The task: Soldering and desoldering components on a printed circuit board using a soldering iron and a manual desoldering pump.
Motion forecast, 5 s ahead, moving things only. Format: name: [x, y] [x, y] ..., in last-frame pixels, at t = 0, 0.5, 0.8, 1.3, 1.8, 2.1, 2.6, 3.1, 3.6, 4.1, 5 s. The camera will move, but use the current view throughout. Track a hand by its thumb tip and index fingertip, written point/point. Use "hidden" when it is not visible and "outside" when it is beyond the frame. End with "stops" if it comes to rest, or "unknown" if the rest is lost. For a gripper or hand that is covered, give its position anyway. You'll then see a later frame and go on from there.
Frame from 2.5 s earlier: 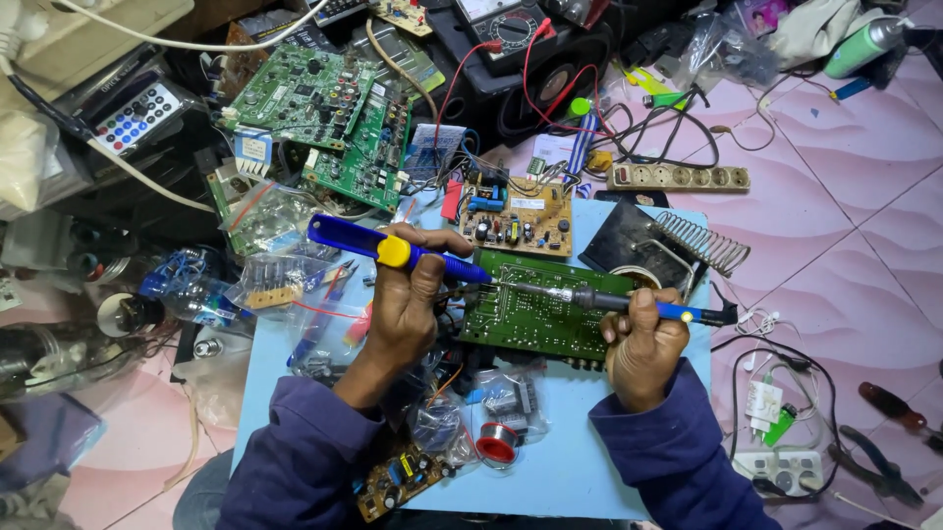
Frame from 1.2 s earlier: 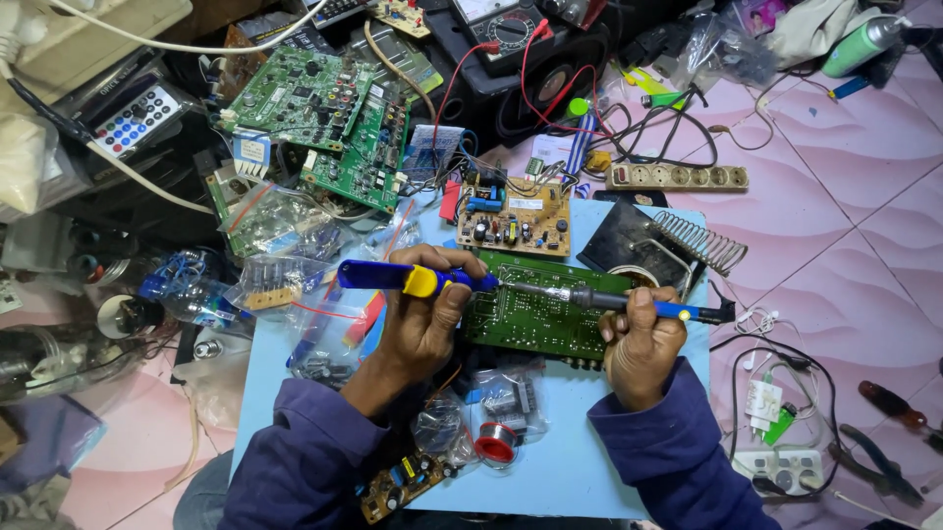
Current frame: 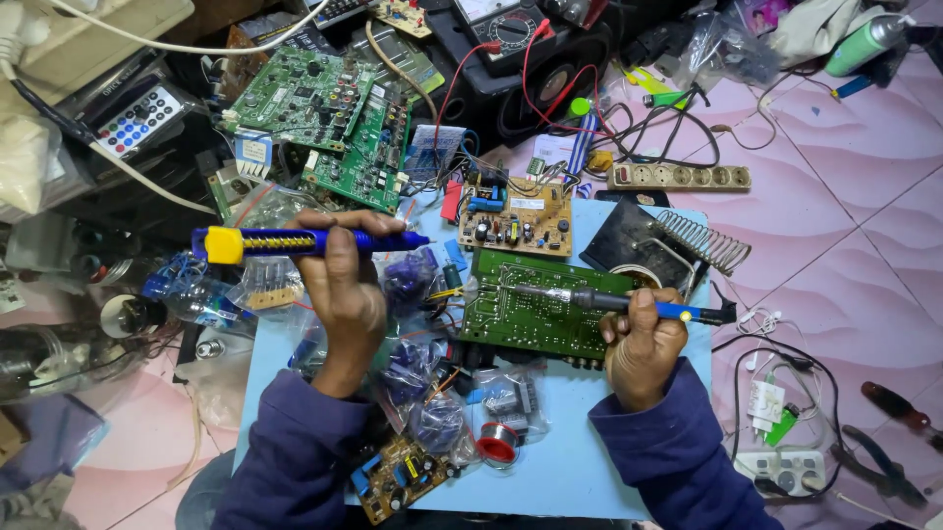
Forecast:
blue and yellow desoldering pump: [312, 241] [465, 271] stops
left hand: [339, 232]/[338, 225] [473, 280]/[484, 242] [469, 282]/[480, 254] [468, 290]/[475, 265] stops

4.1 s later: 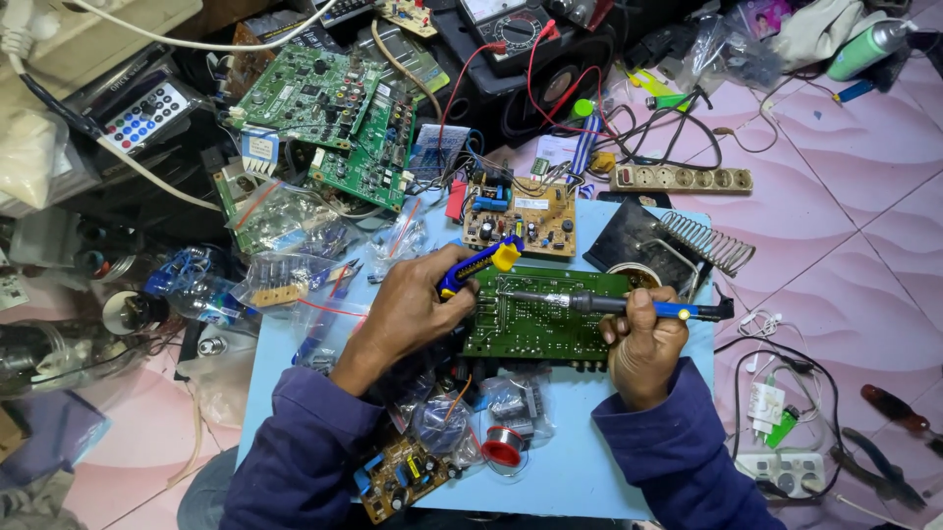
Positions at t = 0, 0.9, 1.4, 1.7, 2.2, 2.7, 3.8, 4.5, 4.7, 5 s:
blue and yellow desoldering pump: [466, 268] [466, 266] [467, 266] [466, 266] [467, 260] [374, 187] [459, 194] [451, 197] [395, 165] [319, 152]
left hand: [473, 290]/[481, 263] [474, 288]/[480, 262] [473, 287]/[479, 260] [472, 288]/[478, 261] [477, 290]/[477, 254] [412, 183]/[400, 171] [487, 190]/[478, 186] [478, 194]/[472, 191] [419, 152]/[418, 156] [260, 121]/[347, 158]

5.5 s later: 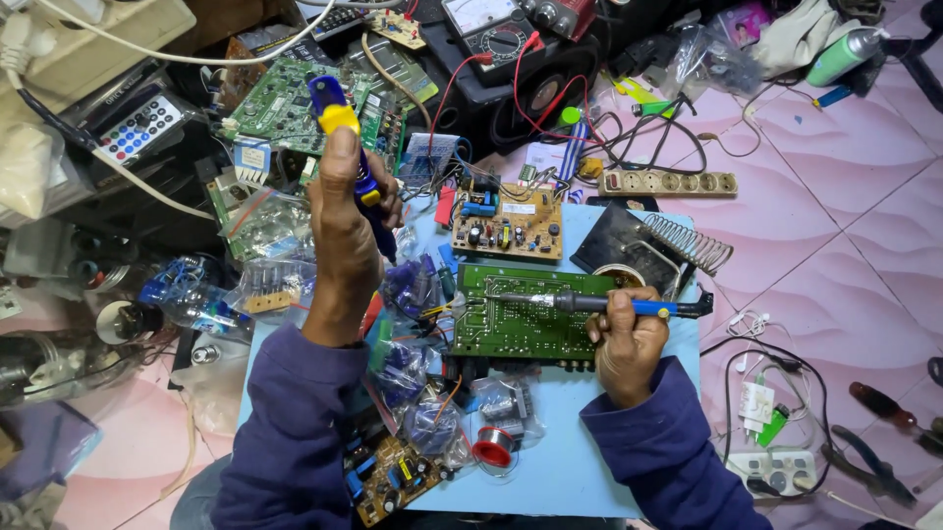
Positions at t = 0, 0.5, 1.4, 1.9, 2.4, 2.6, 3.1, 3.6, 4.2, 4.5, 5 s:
blue and yellow desoldering pump: [358, 174] [349, 171] [360, 178] [351, 177] [351, 170] [352, 155] [350, 152] [344, 179] [325, 165] [320, 155] [301, 151]
blue-handled soldering iron: [598, 303] [598, 305] [599, 304] [598, 305] [599, 304] [603, 305] [607, 304] [605, 303] [604, 302] [608, 301] [624, 297]
left hand: [340, 143]/[385, 187] [333, 143]/[378, 188] [297, 154]/[386, 196] [344, 148]/[380, 194] [300, 142]/[383, 171] [365, 141]/[378, 143] [384, 144]/[367, 135] [277, 149]/[372, 193] [330, 147]/[363, 154] [306, 127]/[350, 149] [339, 134]/[328, 126]
right hand: [622, 291]/[613, 295] [623, 292]/[613, 295] [624, 291]/[614, 296] [622, 291]/[615, 297] [625, 292]/[615, 296] [632, 291]/[617, 296] [639, 291]/[621, 295] [635, 290]/[621, 294] [634, 290]/[621, 294] [640, 291]/[622, 293] [666, 309]/[644, 285]

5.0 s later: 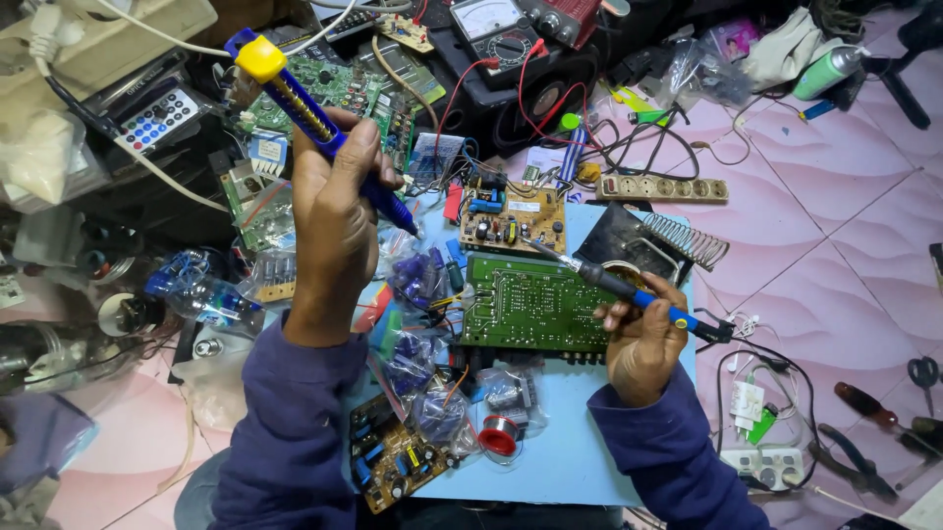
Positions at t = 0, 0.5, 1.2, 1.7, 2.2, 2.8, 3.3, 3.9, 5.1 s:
blue and yellow desoldering pump: [329, 140] [309, 144] [320, 144] [331, 148] [349, 153] [495, 263] [483, 290] [468, 367] [439, 422]
blue-handled soldering iron: [626, 290] [822, 375] [795, 339] [763, 291] [739, 281] stops
left hand: [367, 124]/[354, 118] [350, 139]/[333, 129] [361, 140]/[343, 131] [372, 144]/[354, 135] [390, 149]/[377, 136] [552, 288]/[515, 244] [477, 323]/[468, 289] [473, 430]/[447, 381] [451, 446]/[425, 433]
right hand: [666, 301]/[645, 280] [868, 405]/[846, 388] [806, 335]/[805, 331] [766, 284]/[778, 264] [665, 335]/[663, 340] [594, 211]/[564, 195] [578, 205]/[546, 208] [527, 250]/[494, 272] [442, 293]/[421, 344]

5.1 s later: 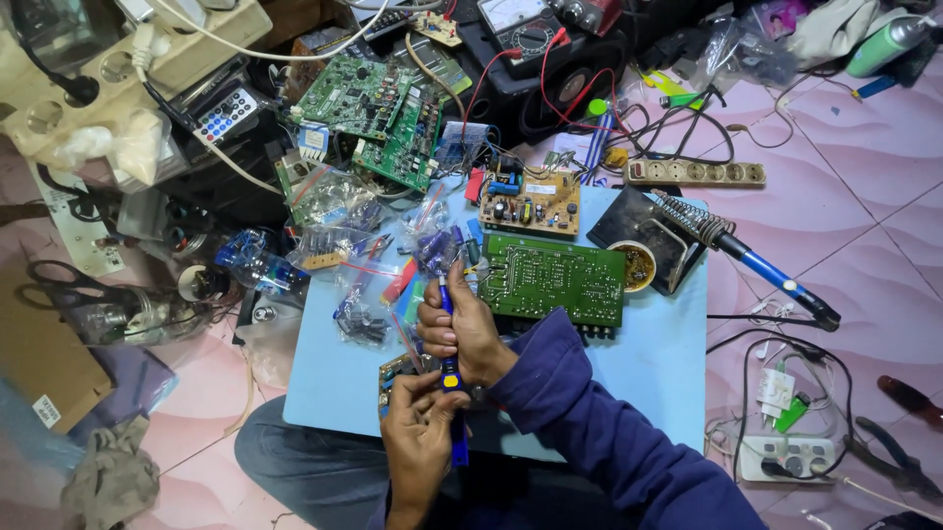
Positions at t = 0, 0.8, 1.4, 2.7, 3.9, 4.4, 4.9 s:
blue and yellow desoldering pump: [451, 371] [423, 390] [402, 377] [415, 171] [428, 185] stops
blue-handled soldering iron: [744, 255] [744, 255] [744, 255] [841, 350] [639, 265] [632, 283] [633, 284]
left hand: [461, 392]/[439, 381] [440, 422]/[416, 404] [376, 419]/[378, 373] [423, 149]/[417, 146] [442, 170]/[425, 162] [442, 177]/[431, 166] [443, 181]/[436, 173]
right hand: [456, 260]/[436, 303] [408, 295]/[402, 292] [443, 271]/[450, 260] [876, 363]/[847, 335] [661, 259]/[659, 261] [664, 272]/[644, 279] [670, 272]/[650, 282]

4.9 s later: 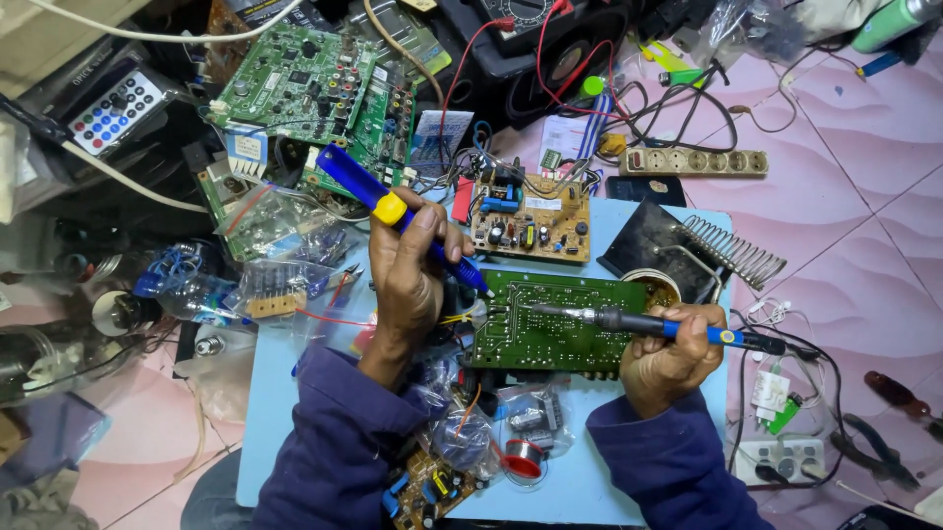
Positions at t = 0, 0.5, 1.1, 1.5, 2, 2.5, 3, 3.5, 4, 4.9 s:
right hand: [702, 315]/[674, 322] [696, 314]/[670, 323] [690, 313]/[667, 323] [688, 313]/[665, 323] [690, 310]/[666, 320] [692, 310]/[666, 320] [690, 309]/[665, 319] [671, 307]/[670, 319] stops

